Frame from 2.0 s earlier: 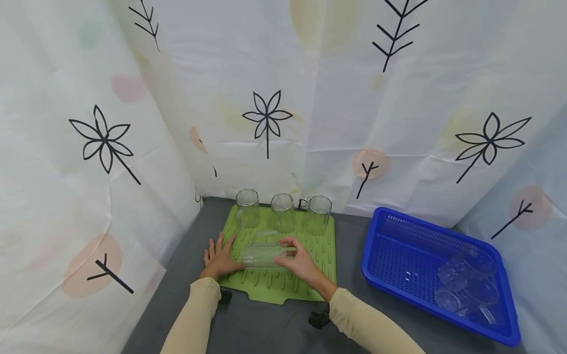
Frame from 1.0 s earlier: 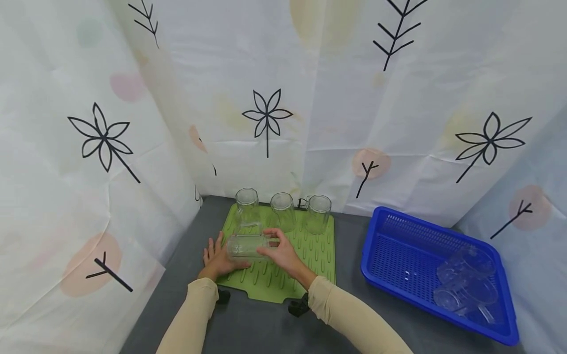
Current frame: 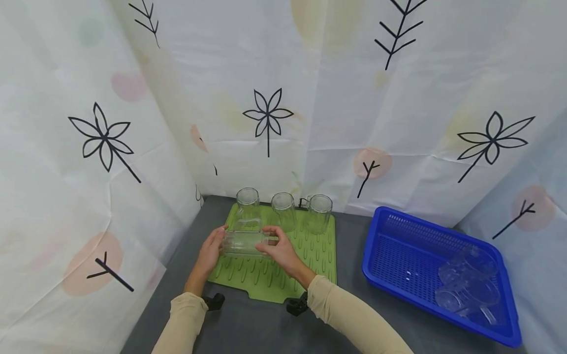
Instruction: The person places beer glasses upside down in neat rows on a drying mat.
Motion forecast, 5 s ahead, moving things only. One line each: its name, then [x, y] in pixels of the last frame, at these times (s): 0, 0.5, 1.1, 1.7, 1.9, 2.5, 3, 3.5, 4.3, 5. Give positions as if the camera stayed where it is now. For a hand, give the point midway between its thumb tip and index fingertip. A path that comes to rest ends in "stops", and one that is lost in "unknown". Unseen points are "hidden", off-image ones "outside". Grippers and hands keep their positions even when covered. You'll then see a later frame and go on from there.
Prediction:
clear glass beer mug: [246, 244] [247, 245] [248, 245] [246, 244] [244, 242] [236, 241] stops
left hand: [222, 229] [229, 229] [233, 230] [233, 228] [231, 228] [232, 231] [234, 234] [236, 234] [242, 234] [232, 234]
right hand: [258, 237] [254, 238] [259, 242] [261, 245] [265, 244] [278, 243] [286, 242] [291, 240] [295, 238] [297, 240]

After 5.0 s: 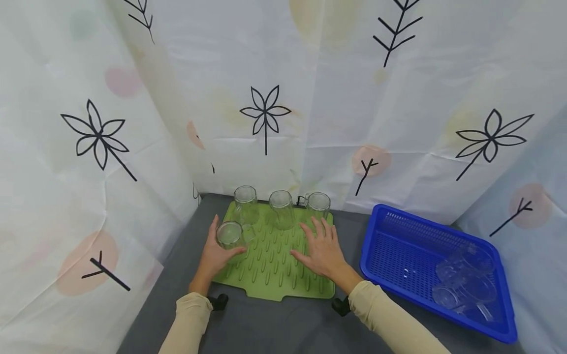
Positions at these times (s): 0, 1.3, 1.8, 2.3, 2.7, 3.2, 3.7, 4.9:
left hand: [229, 233] [232, 251] stops
right hand: [295, 238] [306, 233] [315, 230] unknown

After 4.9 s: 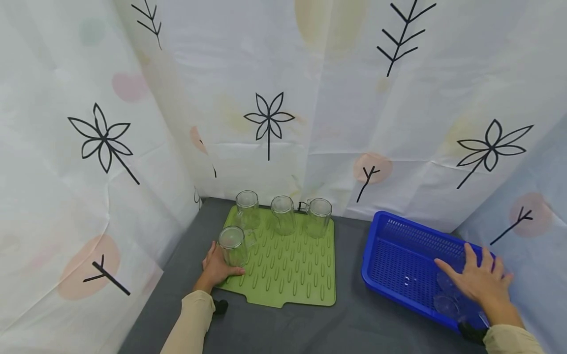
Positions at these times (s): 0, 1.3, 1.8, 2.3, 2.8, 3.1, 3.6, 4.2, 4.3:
clear glass beer mug: [450, 275] hidden hidden hidden [427, 265] [424, 264] [423, 264] stops

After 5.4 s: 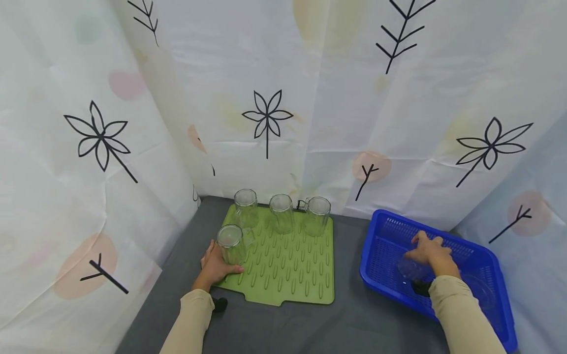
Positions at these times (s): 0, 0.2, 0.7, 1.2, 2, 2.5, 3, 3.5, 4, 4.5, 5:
clear glass beer mug: [415, 261] [413, 260] [409, 260] [405, 259] [397, 256] [396, 248] [395, 233] [379, 224] [360, 227] [339, 230] [326, 233]
right hand: [410, 251] [409, 251] [404, 251] [400, 251] [390, 250] [391, 243] [389, 229] [375, 222] [363, 220] [345, 224] [332, 226]

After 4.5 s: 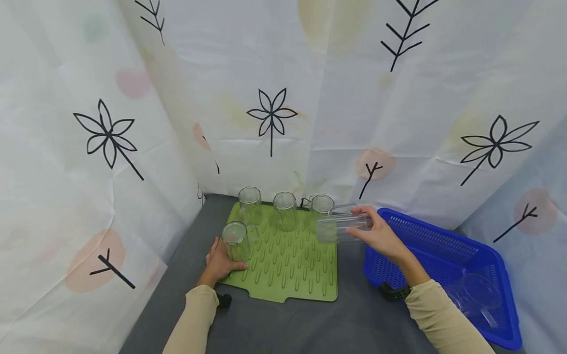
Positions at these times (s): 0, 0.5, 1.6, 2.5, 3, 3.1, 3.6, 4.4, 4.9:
clear glass beer mug: [343, 228] [330, 231] [320, 238] [302, 232] [295, 231] [294, 231] [290, 235] stops
left hand: [236, 252] [236, 252] [225, 237] [256, 219] [274, 223] [275, 224] [275, 225] [283, 229] [283, 232]
right hand: [349, 222] [336, 224] [324, 231] [309, 228] [303, 227] [302, 227] [300, 230] [299, 233] [296, 233]

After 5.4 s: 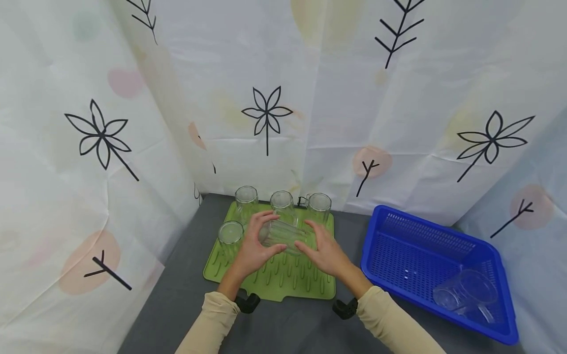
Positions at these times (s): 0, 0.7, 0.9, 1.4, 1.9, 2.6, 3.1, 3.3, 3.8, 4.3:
clear glass beer mug: [283, 236] [284, 238] [283, 239] [278, 243] stops
left hand: [282, 232] [284, 234] [285, 238] [286, 244] [285, 248] [285, 244] [281, 241] [278, 240] [257, 233] [240, 234]
right hand: [299, 232] [311, 228] [314, 228] [319, 227] unknown

